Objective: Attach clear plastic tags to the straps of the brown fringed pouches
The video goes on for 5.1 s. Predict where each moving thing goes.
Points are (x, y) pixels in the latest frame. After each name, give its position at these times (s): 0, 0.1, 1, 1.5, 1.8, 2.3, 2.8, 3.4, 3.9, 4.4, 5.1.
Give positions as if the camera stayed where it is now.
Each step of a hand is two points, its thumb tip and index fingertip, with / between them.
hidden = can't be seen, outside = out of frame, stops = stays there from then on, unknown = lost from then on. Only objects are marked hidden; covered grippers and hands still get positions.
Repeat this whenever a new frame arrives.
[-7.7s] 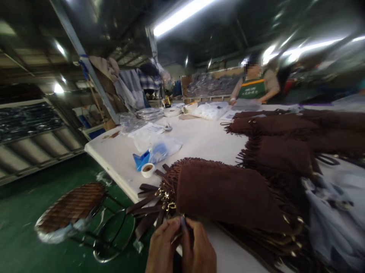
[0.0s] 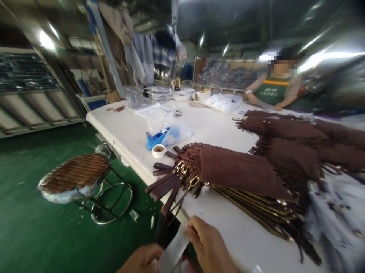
brown fringed pouch: (235, 170) (235, 170) (226, 168) (224, 169) (227, 169) (229, 168) (231, 167) (230, 167) (231, 168) stops
clear plastic sleeve: (173, 251) (163, 254) (135, 242) (139, 250) (140, 251) (164, 235) (172, 220) (180, 205) (185, 197) (188, 186) (188, 201)
left hand: (164, 268)/(164, 271) (167, 247)/(173, 237) (141, 232)/(137, 243) (145, 241)/(140, 249) (149, 238)/(144, 246) (166, 229)/(170, 230) unknown
right hand: (187, 229)/(190, 238) (181, 226)/(183, 235) (175, 201)/(176, 203) (162, 213)/(165, 212) (163, 215)/(166, 212) (170, 211)/(171, 217) (192, 185)/(189, 188) (194, 187)/(188, 192) (199, 184)/(194, 188) (200, 185)/(199, 187) (196, 187)/(195, 187)

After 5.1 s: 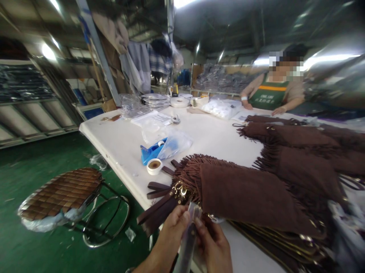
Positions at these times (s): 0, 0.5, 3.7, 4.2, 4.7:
clear plastic sleeve: (188, 241) (188, 241) hidden hidden (187, 253)
left hand: (192, 213)/(195, 213) (195, 216)/(190, 220) unknown

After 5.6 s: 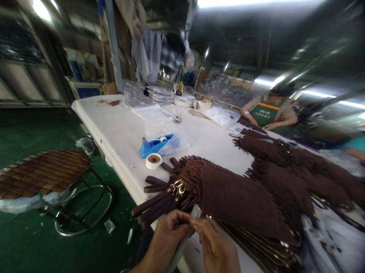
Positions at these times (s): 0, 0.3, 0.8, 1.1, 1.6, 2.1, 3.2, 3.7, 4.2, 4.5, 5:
brown fringed pouch: (235, 199) (235, 198) (233, 196) (234, 196) (234, 197) (235, 198) (240, 199) (241, 201) stops
clear plastic sleeve: (184, 241) (186, 235) (186, 233) (188, 232) (187, 235) (190, 232) (194, 219) (196, 221) (197, 223) (193, 223) (194, 222)
left hand: (193, 226)/(192, 221) (193, 226)/(191, 220) (195, 227)/(193, 222) (195, 228)/(192, 222) (194, 225)/(192, 225) (195, 222)/(192, 226) (197, 227)/(191, 227) (217, 186)/(215, 179) unknown
right hand: (201, 230)/(191, 224) (200, 230)/(190, 226) (204, 233)/(188, 222) (204, 231)/(188, 221) (205, 236)/(189, 224) (202, 229)/(193, 207) unknown

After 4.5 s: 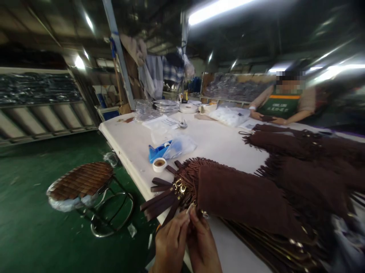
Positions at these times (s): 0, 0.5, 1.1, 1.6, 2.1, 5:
brown fringed pouch: (236, 196) (237, 195) (238, 196) (234, 195) (236, 196) (356, 272)
clear plastic sleeve: (189, 215) (190, 215) (181, 242) (189, 239) (192, 244) hidden
left hand: (185, 224)/(190, 216) (184, 222)/(189, 214) (187, 212)/(187, 217) (192, 217)/(192, 222) (193, 220)/(192, 222) unknown
right hand: (193, 211)/(192, 210) (193, 211)/(192, 210) (193, 210)/(191, 211) (195, 211)/(192, 212) (194, 211)/(192, 210) outside

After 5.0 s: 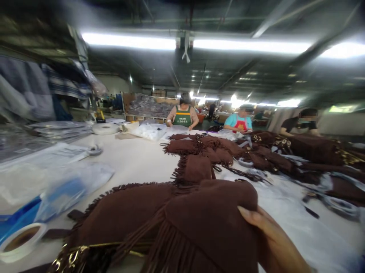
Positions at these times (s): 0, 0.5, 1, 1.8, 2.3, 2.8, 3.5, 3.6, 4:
brown fringed pouch: (208, 226) (204, 162) (200, 165) stops
right hand: (240, 208)/(229, 194) (215, 157)/(213, 156) (207, 165)/(208, 163) (172, 222)/(161, 213) outside/(209, 264) outside outside outside outside

